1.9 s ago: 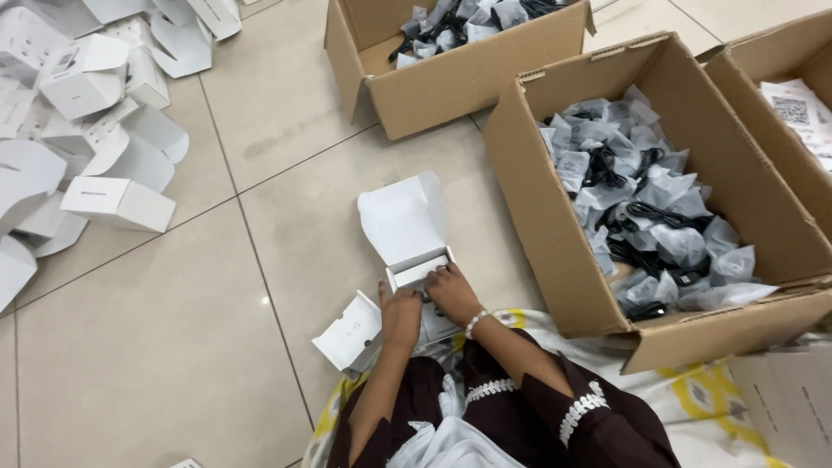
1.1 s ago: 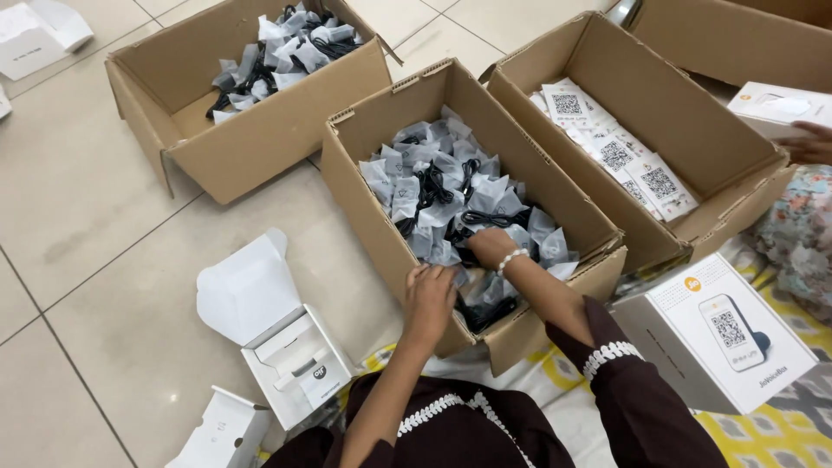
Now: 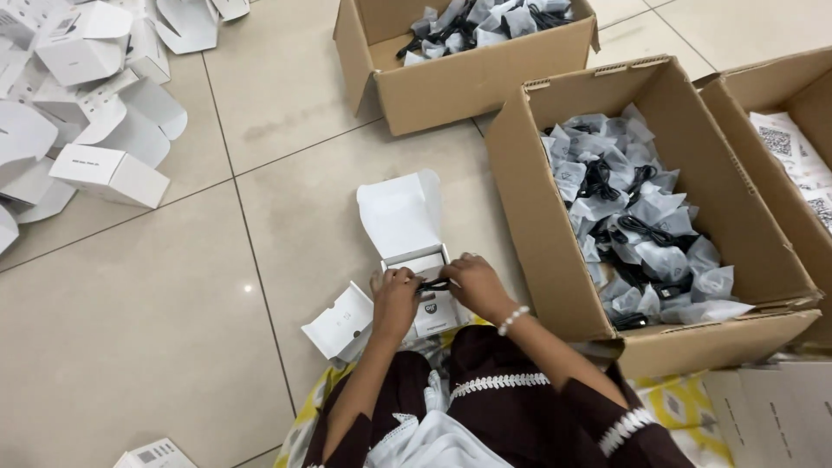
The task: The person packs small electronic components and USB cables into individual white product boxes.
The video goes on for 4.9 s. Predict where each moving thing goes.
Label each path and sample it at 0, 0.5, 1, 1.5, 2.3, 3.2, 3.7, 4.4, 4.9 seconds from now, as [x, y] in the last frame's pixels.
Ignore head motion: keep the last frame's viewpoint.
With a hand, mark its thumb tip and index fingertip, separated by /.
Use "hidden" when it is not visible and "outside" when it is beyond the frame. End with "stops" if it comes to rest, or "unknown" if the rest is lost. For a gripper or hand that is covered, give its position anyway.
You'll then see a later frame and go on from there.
plastic-wrapped power adapter: hidden hidden [640, 258] [567, 276] [438, 311] [425, 317] [426, 295] [420, 288] [421, 281]
left hand: [418, 293]/[422, 279] [440, 280]/[441, 275] [516, 299]/[519, 294] [562, 305]/[552, 256] [435, 324]/[439, 300] [437, 322]/[430, 307] [403, 299]/[406, 302] [399, 304]/[404, 303] [384, 323]/[347, 289]
right hand: [451, 287]/[444, 279] [460, 277]/[454, 267] [638, 283]/[634, 284] [596, 258]/[578, 249] [468, 311]/[444, 294] [444, 347]/[428, 305] [433, 311]/[424, 282] [429, 287]/[421, 272] [437, 276]/[435, 252]

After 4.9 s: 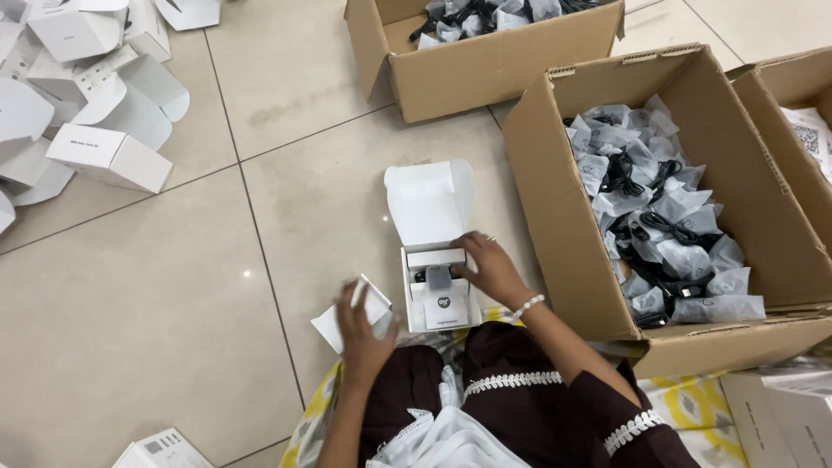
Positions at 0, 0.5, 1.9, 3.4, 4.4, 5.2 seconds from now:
white cardboard insert: [351, 316] [348, 325] [436, 280] hidden hidden hidden
left hand: [398, 319]/[362, 284] [329, 348]/[298, 300] [425, 322]/[411, 240] [419, 290]/[411, 270] [448, 341]/[403, 258] [417, 297]/[405, 256]
right hand: [454, 272]/[453, 247] [399, 320]/[369, 263] [461, 317]/[454, 235] [467, 284]/[472, 249] [484, 325]/[466, 256] [482, 284]/[469, 245]

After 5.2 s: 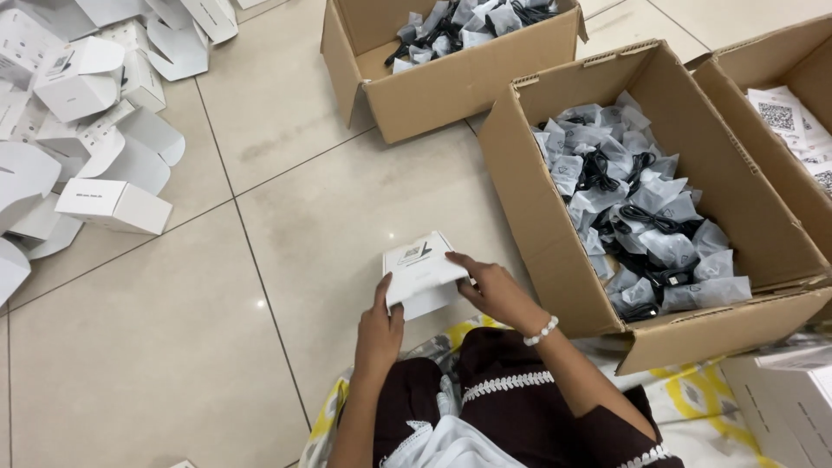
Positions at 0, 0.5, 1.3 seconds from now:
white product box: [424, 274] [434, 299] [437, 299]
left hand: [403, 308]/[389, 270] [397, 296]/[398, 294] [422, 321]/[412, 306]
right hand: [463, 289]/[448, 252] [461, 271]/[462, 263] [464, 322]/[464, 270]

